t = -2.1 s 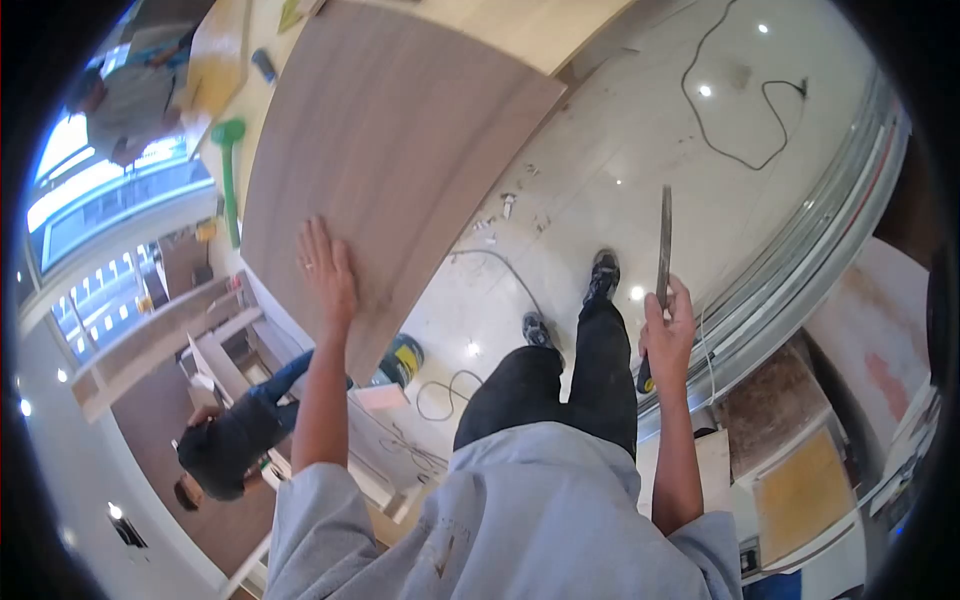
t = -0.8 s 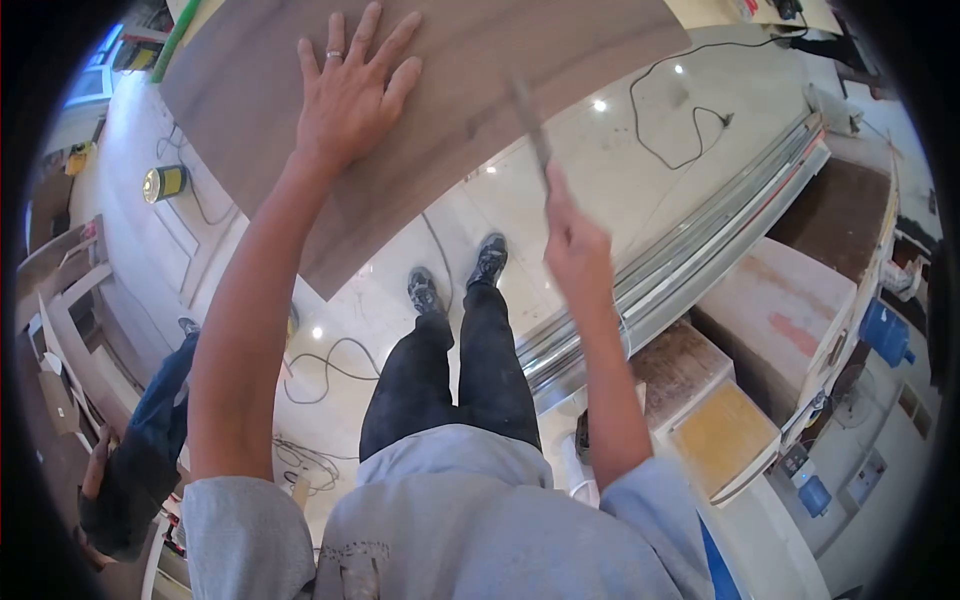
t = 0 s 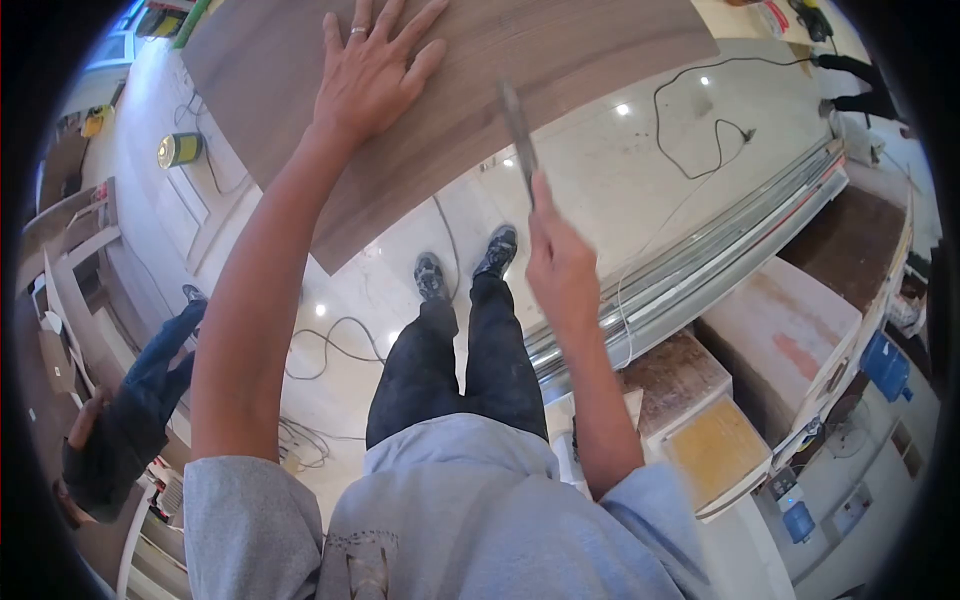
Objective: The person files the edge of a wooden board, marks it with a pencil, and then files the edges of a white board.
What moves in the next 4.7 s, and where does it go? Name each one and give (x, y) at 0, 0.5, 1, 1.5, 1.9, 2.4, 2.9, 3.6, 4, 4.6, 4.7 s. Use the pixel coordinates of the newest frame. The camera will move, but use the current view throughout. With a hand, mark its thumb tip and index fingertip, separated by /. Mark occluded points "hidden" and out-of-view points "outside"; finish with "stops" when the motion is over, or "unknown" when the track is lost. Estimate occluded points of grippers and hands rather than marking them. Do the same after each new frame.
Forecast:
metal hand file with black and yellow handle: (531, 174) (496, 174) (520, 149) (466, 161) (515, 148) (438, 236) (426, 241) (401, 213) (400, 223) (402, 209) (394, 243)
right hand: (535, 221)/(541, 173) (500, 232)/(501, 173) (523, 195)/(527, 144) (475, 214)/(473, 158) (517, 186)/(524, 142) (452, 283)/(445, 237) (439, 288)/(433, 242) (421, 268)/(405, 215) (421, 268)/(405, 220) (410, 243)/(411, 200) (402, 285)/(400, 243)

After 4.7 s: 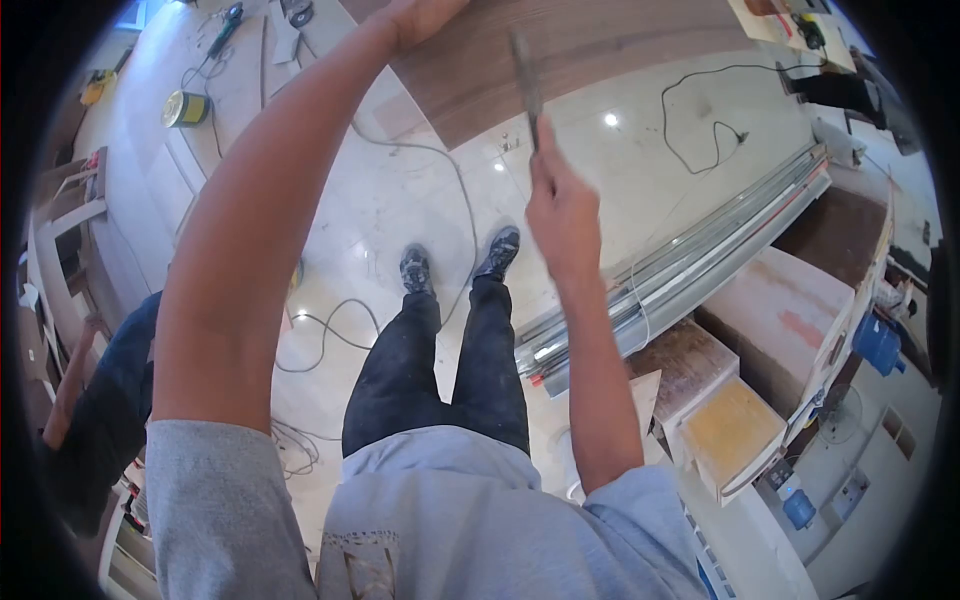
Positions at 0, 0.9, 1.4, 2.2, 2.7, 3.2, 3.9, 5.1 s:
metal hand file with black and yellow handle: (535, 123) (549, 95) (596, 83) (467, 191) (464, 177) (460, 164) (471, 186) (473, 126)
right hand: (535, 169)/(540, 125) (546, 133)/(557, 94) (587, 100)/(596, 78) (470, 227)/(480, 175) unknown

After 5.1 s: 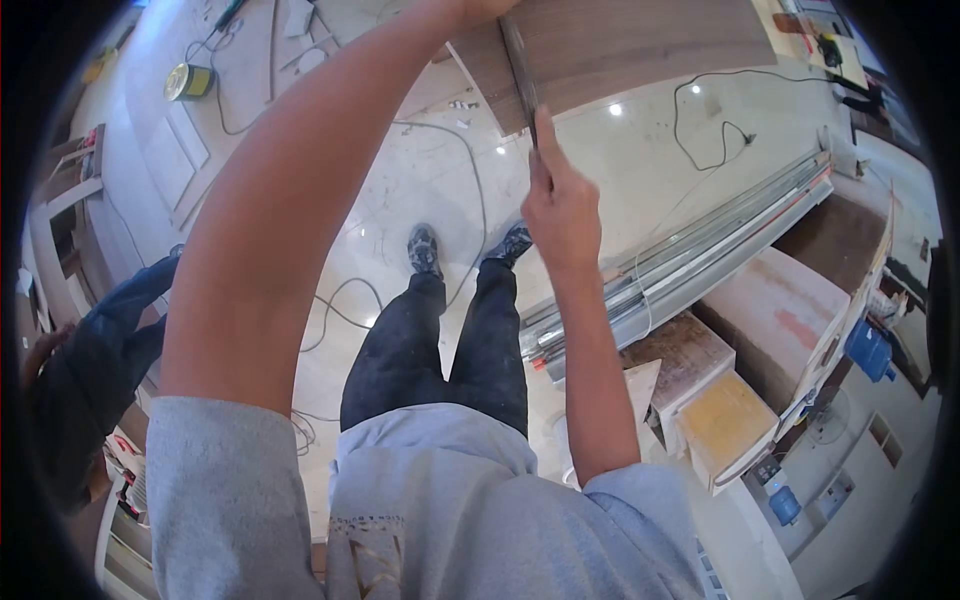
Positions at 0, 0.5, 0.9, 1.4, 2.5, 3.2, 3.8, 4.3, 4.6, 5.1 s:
metal hand file with black and yellow handle: (533, 114) (517, 120) (528, 144) (531, 120) (531, 148) (525, 126) (529, 119) (541, 106) (544, 162) (552, 126)
right hand: (534, 172)/(541, 124) (521, 172)/(526, 119) (527, 196)/(539, 145) (532, 168)/(544, 119) (528, 198)/(535, 149) (522, 181)/(534, 131) (531, 163)/(539, 119) (538, 163)/(550, 114) (547, 197)/(553, 152) (549, 179)/(559, 130)

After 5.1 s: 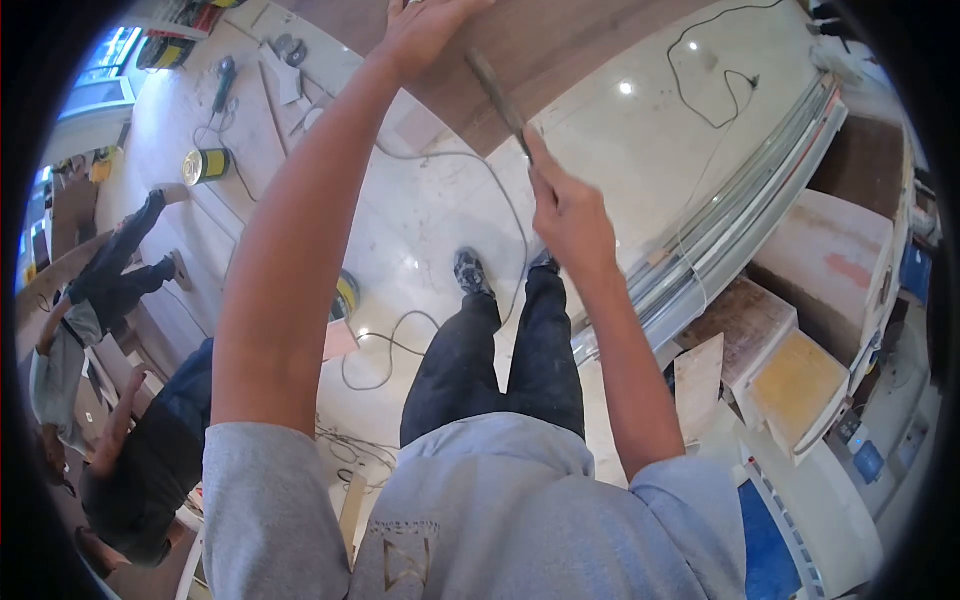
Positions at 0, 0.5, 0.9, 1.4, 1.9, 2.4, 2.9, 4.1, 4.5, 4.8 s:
metal hand file with black and yellow handle: (523, 135) (516, 118) (504, 121) (532, 126) (526, 161) (520, 154) (510, 113) (527, 128) (541, 122) (541, 149)
right hand: (537, 186)/(530, 136) (531, 168)/(524, 121) (520, 174)/(516, 125) (539, 182)/(536, 129) (535, 206)/(532, 153) (529, 195)/(527, 149) (522, 170)/(520, 124) (536, 176)/(533, 131) (550, 167)/(551, 117) (551, 199)/(548, 149)

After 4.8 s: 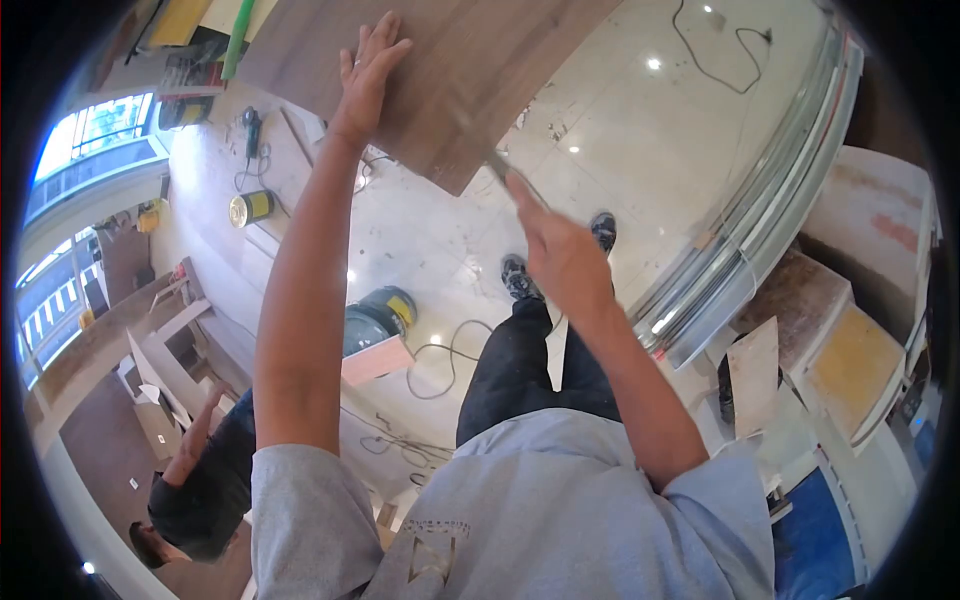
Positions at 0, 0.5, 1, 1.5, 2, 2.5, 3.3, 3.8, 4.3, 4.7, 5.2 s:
metal hand file with black and yellow handle: (507, 175) (500, 196) (510, 230) (678, 291) (694, 345) (713, 314) (516, 176) (510, 139) (504, 140) (510, 123) (673, 252)
left hand: (397, 66)/(415, 44) (396, 60)/(415, 39) (402, 59)/(414, 36) (642, 218)/(635, 175) (490, 143)/(472, 93) (525, 114)/(504, 59) (450, 27)/outside (423, 25)/outside (421, 24)/outside (422, 24)/outside (506, 119)/(504, 65)
right hand: (527, 222)/(513, 174) (526, 234)/(507, 185) (545, 266)/(522, 225) (678, 314)/(681, 286) (699, 352)/(696, 333) (714, 322)/(714, 308) (545, 225)/(522, 171) (522, 190)/(514, 143) (510, 203)/(501, 151) (523, 178)/(520, 127) (670, 275)/(685, 247)

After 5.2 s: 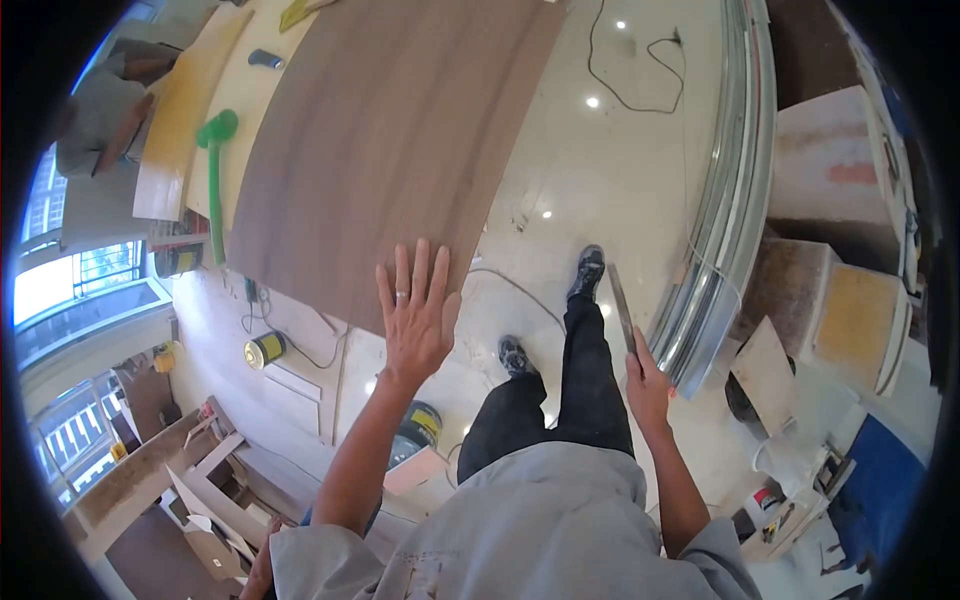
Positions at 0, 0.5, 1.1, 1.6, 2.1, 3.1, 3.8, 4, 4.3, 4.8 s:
metal hand file with black and yellow handle: (629, 333) (720, 315) (750, 304) (716, 97) outside outside stops
left hand: (454, 291)/(440, 245) (547, 75)/(533, 39) (510, 40)/(467, 26) (583, 21)/outside (596, 13)/outside (543, 43)/(502, 24) (515, 34)/(469, 23) (516, 40)/(459, 20) (518, 34)/(450, 6) (494, 33)/(444, 8)
right hand: (629, 356)/(637, 327) (719, 321)/(723, 309) (747, 301)/(747, 294) (716, 96)/(711, 81) outside (745, 107)/(742, 120) (743, 101)/(738, 110) (742, 110)/(735, 117) (744, 116)/(733, 120) (742, 212)/(730, 203)

